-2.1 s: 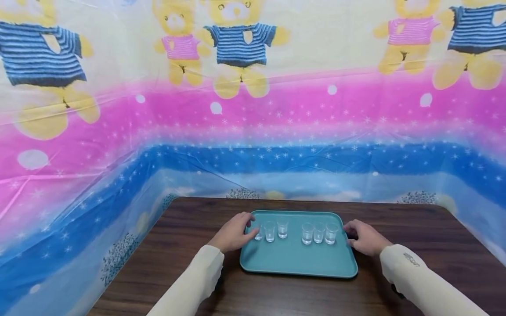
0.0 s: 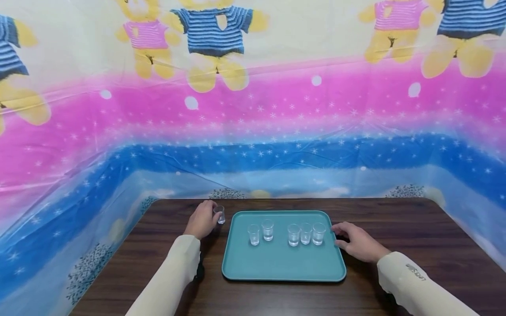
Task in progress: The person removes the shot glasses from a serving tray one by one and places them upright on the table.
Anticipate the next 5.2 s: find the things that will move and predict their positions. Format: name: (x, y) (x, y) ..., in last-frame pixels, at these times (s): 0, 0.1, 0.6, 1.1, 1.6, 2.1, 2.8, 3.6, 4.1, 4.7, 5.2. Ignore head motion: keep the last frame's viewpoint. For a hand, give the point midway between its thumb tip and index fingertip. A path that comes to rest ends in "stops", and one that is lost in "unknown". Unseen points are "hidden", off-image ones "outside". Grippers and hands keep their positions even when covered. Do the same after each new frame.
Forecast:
clear shot glass: (254, 235) (254, 235) (254, 235) (254, 235) (254, 235) (251, 234) (222, 221) (216, 226) stops
left hand: (217, 207) (217, 207) (223, 208) (240, 222) (248, 226) (246, 223) (219, 213) (213, 216) (214, 212) (236, 212) (255, 218)

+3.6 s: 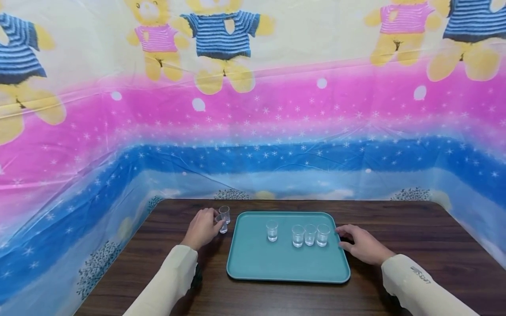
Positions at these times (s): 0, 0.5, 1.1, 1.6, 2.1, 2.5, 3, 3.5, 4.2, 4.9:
clear shot glass: (272, 233) (272, 233) (272, 233) (272, 233) (272, 233) (270, 233) (253, 225) (229, 226) (219, 232) (220, 230)
left hand: (218, 216) (219, 211) (241, 212) (259, 218) (268, 222) (265, 222) (249, 217) (225, 218) (215, 223) (224, 220)

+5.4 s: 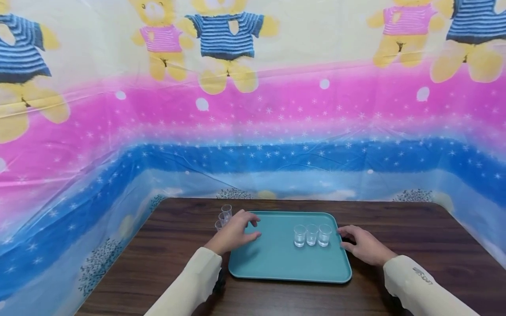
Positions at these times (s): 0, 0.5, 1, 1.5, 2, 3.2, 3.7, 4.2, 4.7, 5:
clear shot glass: (300, 235) (300, 235) (299, 236) (290, 235) (270, 229) (221, 235) (218, 238) (216, 234) stops
left hand: (257, 224) (283, 224) (295, 226) (287, 225) (267, 220) (216, 228) (215, 231) (219, 220) (247, 217) (268, 218)

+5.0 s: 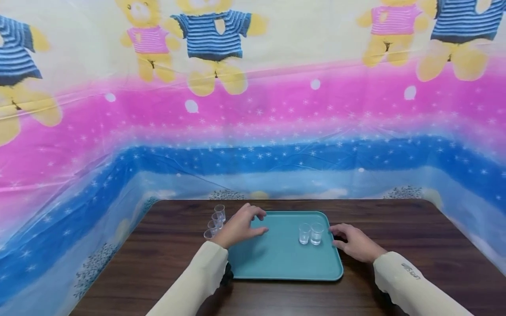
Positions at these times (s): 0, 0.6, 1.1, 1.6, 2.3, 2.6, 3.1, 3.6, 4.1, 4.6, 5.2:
clear shot glass: (304, 234) (304, 234) (301, 240) (285, 237) (238, 240) (214, 246) (201, 251) (201, 254) stops
left hand: (262, 220) (290, 231) (295, 234) (279, 229) (233, 232) (210, 238) (199, 243) (199, 241) (228, 234) (249, 233) (282, 229)

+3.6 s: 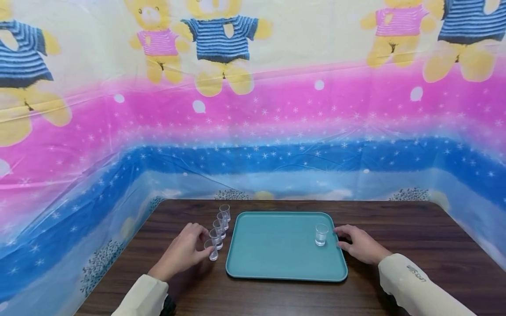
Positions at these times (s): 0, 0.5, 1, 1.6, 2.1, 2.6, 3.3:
clear shot glass: (321, 235) (321, 235) (321, 235) (321, 235) (321, 235) (315, 236) (296, 239)
left hand: (210, 239) (240, 229) (260, 228) (291, 223) (314, 224) (314, 226) (294, 228)

